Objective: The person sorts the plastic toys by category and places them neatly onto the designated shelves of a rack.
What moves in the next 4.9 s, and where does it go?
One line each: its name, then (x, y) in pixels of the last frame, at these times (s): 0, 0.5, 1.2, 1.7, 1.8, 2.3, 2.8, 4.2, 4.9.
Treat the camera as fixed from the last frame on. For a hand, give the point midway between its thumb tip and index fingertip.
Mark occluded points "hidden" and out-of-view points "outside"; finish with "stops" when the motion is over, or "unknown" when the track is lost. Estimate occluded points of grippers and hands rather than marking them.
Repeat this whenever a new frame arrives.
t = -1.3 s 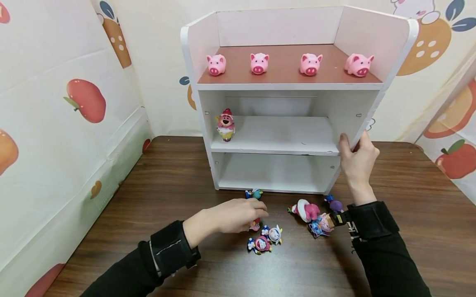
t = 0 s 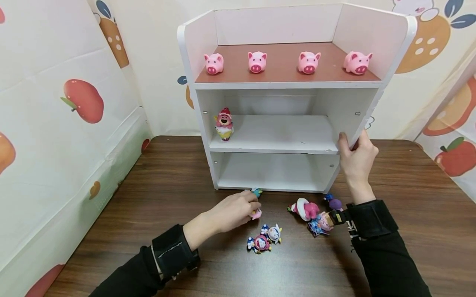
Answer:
pink and yellow ice cream figurine: (255, 214) (257, 186) (259, 154) (264, 133) (263, 131) stops
left hand: (256, 214) (259, 186) (262, 154) (266, 133) (266, 131) (264, 125) (266, 126) (241, 123) (203, 124)

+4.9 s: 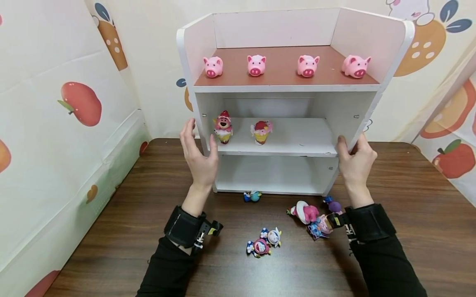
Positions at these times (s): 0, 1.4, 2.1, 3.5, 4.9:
pink bear orange donut figurine: (304, 212) (304, 212) (304, 212) hidden (293, 205)
right hand: (348, 133) (346, 138) (344, 163) (301, 205) (293, 204)

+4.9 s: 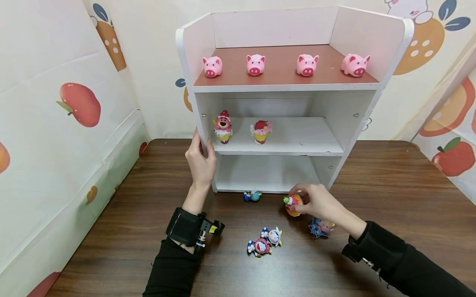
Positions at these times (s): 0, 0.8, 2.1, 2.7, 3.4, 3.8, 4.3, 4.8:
pink bear orange donut figurine: (294, 205) (304, 203) (302, 204) (303, 200) (308, 157) (301, 139) (296, 130) (295, 131)
right hand: (293, 203) (309, 200) (303, 205) (303, 201) (305, 160) (299, 141) (294, 131) (293, 130)

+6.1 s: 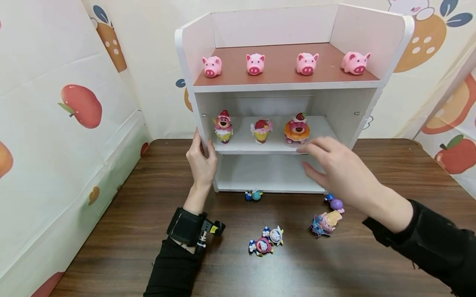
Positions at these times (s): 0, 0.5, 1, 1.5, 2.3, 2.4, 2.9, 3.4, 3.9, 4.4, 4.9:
blue Stitch ice cream cone figurine: (325, 223) (325, 223) (325, 223) (319, 229) (319, 230) (319, 230) (313, 223) (306, 212) (312, 213) (315, 216) (315, 217)
right hand: (302, 160) (304, 202) (322, 227) (321, 230) (320, 222) (320, 222) (316, 225) (302, 215) (309, 216) (311, 219) (312, 219)

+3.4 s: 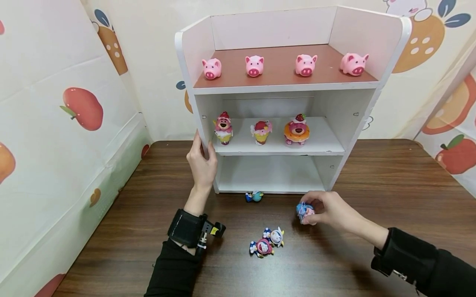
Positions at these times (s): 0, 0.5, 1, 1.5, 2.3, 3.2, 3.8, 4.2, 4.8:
blue Stitch ice cream cone figurine: (306, 212) (311, 214) (314, 216) (314, 217) (314, 219) (316, 211) (331, 176) (332, 147) (329, 132)
right hand: (302, 216) (309, 217) (311, 219) (312, 220) (310, 221) (314, 212) (328, 179) (329, 152) (326, 134)

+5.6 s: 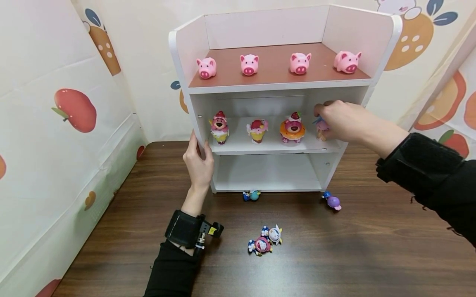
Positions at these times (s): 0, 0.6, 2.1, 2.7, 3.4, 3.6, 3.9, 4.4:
right hand: (321, 128) (319, 127) (329, 191) (338, 207) (333, 205) (331, 205) (329, 202) (326, 199)

